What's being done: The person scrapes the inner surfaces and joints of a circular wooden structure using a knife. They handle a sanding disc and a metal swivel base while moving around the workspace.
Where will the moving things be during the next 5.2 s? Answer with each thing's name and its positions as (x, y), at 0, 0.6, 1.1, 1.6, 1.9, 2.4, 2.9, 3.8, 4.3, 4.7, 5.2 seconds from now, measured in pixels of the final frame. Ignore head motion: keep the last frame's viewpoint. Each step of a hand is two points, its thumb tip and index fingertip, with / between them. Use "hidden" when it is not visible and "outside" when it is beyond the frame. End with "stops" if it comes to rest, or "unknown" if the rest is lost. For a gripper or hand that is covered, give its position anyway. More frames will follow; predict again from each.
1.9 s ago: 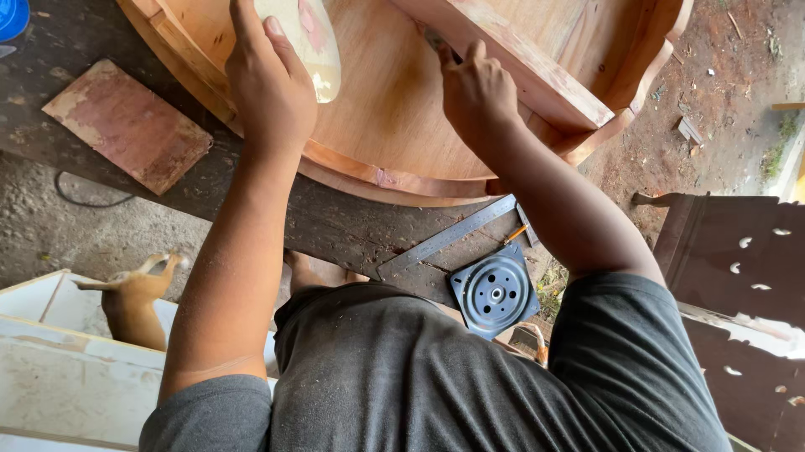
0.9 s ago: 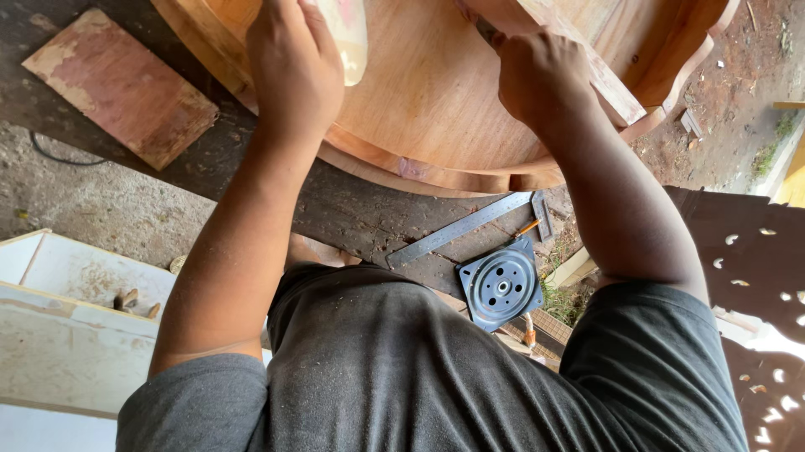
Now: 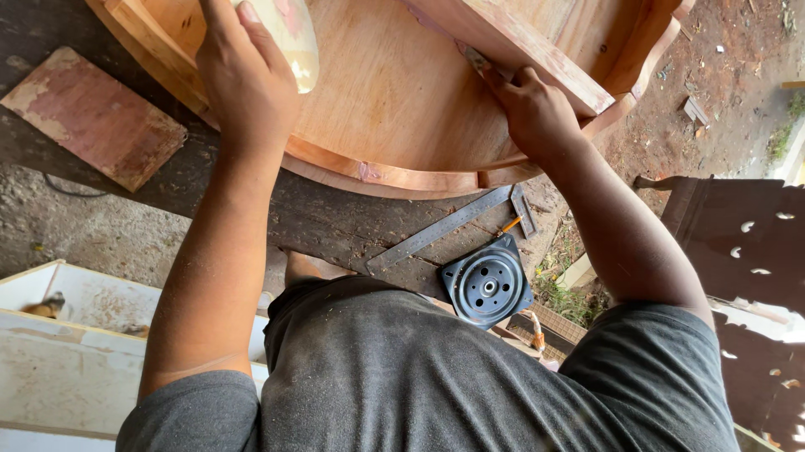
round sanding disc with pink putty: (287, 30) (288, 30) (260, 12) (254, 14) (271, 27) (275, 25) (269, 21) (277, 16) (287, 23) (297, 30) (301, 41)
knife with dark handle and putty on the blade: (482, 63) (433, 31) (404, 13) (385, 0) (439, 33) (515, 83) (476, 68) (496, 80) (506, 84) (514, 88) (526, 93)
left hand: (239, 12)/outside (252, 9)/outside (243, 11)/outside (249, 17)/outside (243, 14)/outside (232, 11)/outside (230, 14)/outside (236, 11)/outside (245, 16)/outside (258, 20)/outside (254, 28)/outside
right hand: (514, 98)/(483, 67) (453, 56)/(433, 30) (432, 52)/(402, 1) (414, 28)/outside (463, 63)/(467, 64) (538, 105)/(525, 95) (489, 73)/(494, 75) (508, 93)/(518, 100) unknown

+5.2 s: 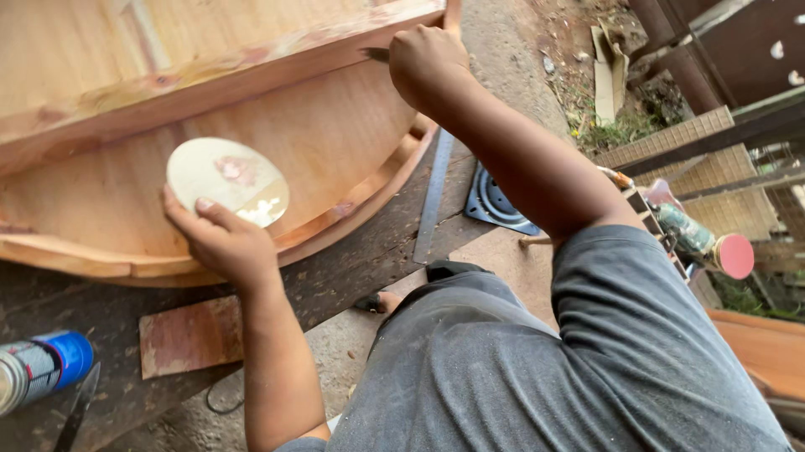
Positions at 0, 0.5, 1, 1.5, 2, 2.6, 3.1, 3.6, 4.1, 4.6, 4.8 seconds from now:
round sanding disc with pink putty: (228, 183) (190, 194) (375, 154) (420, 88) (510, 77) outside outside outside outside outside outside
knife with dark handle and putty on the blade: (381, 55) (615, 111) (654, 100) (625, 52) outside outside outside outside outside outside outside
left hand: (200, 205)/(165, 184) (170, 236)/(150, 224) (376, 185)/(355, 178) (419, 98)/(403, 108) (531, 96)/(505, 94) outside/(427, 1) outside outside outside outside outside
right hand: (397, 60)/(406, 70) (624, 117)/(622, 119) (666, 104)/(662, 105) (638, 54)/(634, 57) outside outside outside outside outside outside outside

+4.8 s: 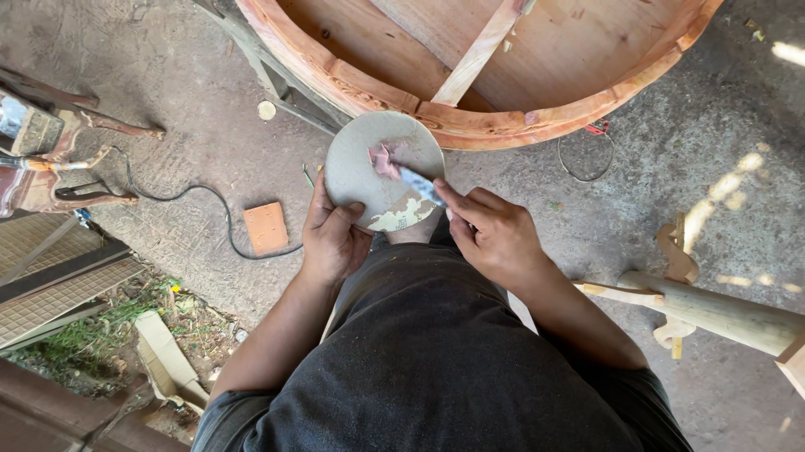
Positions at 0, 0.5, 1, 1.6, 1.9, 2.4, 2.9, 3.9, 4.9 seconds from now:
round sanding disc with pink putty: (384, 171) (449, 152) (547, 123) (574, 123) (564, 117) (571, 120) (523, 120) (341, 197) (339, 204)
knife with dark handle and putty on the blade: (428, 190) (500, 160) (594, 123) (602, 120) (636, 96) (599, 114) (557, 115) outside hidden
left hand: (360, 209)/(344, 152) (430, 190)/(408, 133) (526, 159)/(514, 100) (556, 156)/(538, 102) (552, 152)/(533, 102) (556, 156)/(535, 102) (513, 162)/(486, 110) (339, 227)/(308, 208) (341, 231)/(311, 217)
right hand: (452, 219)/(438, 185) (520, 187)/(513, 148) (606, 152)/(610, 114) (616, 147)/(618, 113) (638, 126)/(649, 90) (616, 137)/(618, 104) (586, 135)/(576, 100) outside unknown

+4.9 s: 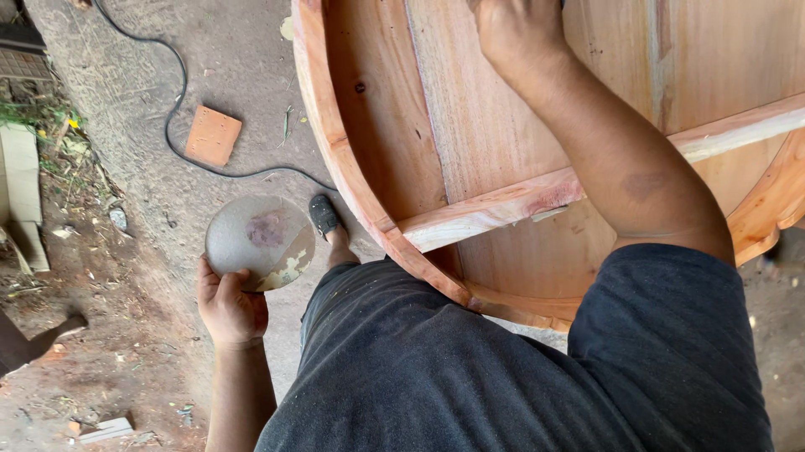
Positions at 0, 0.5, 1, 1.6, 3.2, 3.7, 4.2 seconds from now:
round sanding disc with pink putty: (260, 242) (241, 268) (240, 267) (195, 236) (211, 281) (228, 261) (220, 271)
knife with dark handle and putty on the blade: hidden hidden outside (470, 21) hidden (372, 8) hidden
left hand: (242, 273)/(222, 237) (225, 301)/(203, 267) (226, 299)/(204, 266) (176, 269)/(154, 232) (200, 320)/(177, 281) (214, 297)/(198, 259) (205, 308)/(169, 277)

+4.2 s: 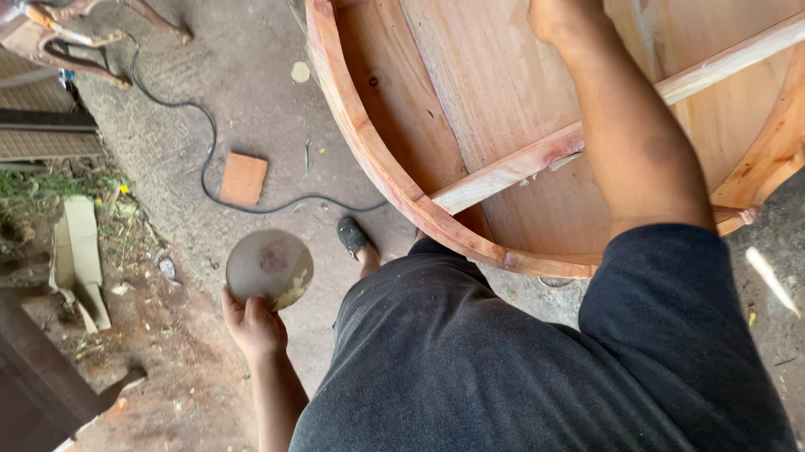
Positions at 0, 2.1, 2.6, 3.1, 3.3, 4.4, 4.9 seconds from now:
round sanding disc with pink putty: (269, 270) (325, 336) (327, 347) (325, 335) (317, 309) (168, 113) (167, 76)
knife with dark handle and putty on the blade: hidden hidden hidden hidden hidden (397, 38) (371, 49)
left hand: (261, 302)/(227, 281) (327, 368)/(299, 347) (329, 379)/(292, 367) (326, 366)/(291, 347) (316, 344)/(292, 321) (139, 134)/(138, 101) (134, 95)/(129, 54)

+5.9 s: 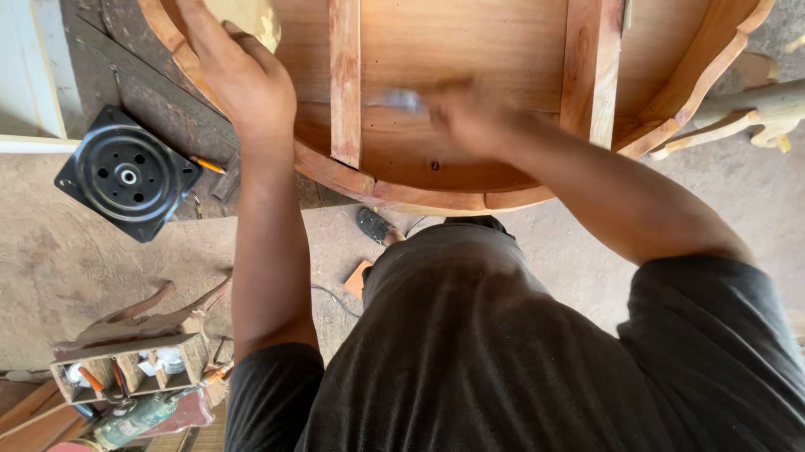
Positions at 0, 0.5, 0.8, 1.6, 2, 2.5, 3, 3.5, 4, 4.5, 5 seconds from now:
round sanding disc with pink putty: (239, 15) (229, 12) (227, 2) outside outside stops
knife with dark handle and putty on the blade: (407, 100) (404, 162) (425, 61) (400, 35) (380, 40) (397, 41) (412, 13) (416, 67) (437, 36) (408, 71) (412, 26)
left hand: (232, 40)/outside (219, 44)/outside (216, 40)/outside (216, 40)/outside (222, 40)/outside (221, 42)/outside stops
right hand: (432, 109)/(416, 98) (420, 152)/(399, 140) (437, 68)/(426, 65) (421, 59)/(419, 36) (404, 77)/(392, 39) (403, 59)/(387, 35) (407, 44)/(406, 37) (418, 87)/(428, 89) (442, 68)/(435, 68) (433, 60)/(420, 60) (441, 35)/(414, 15)

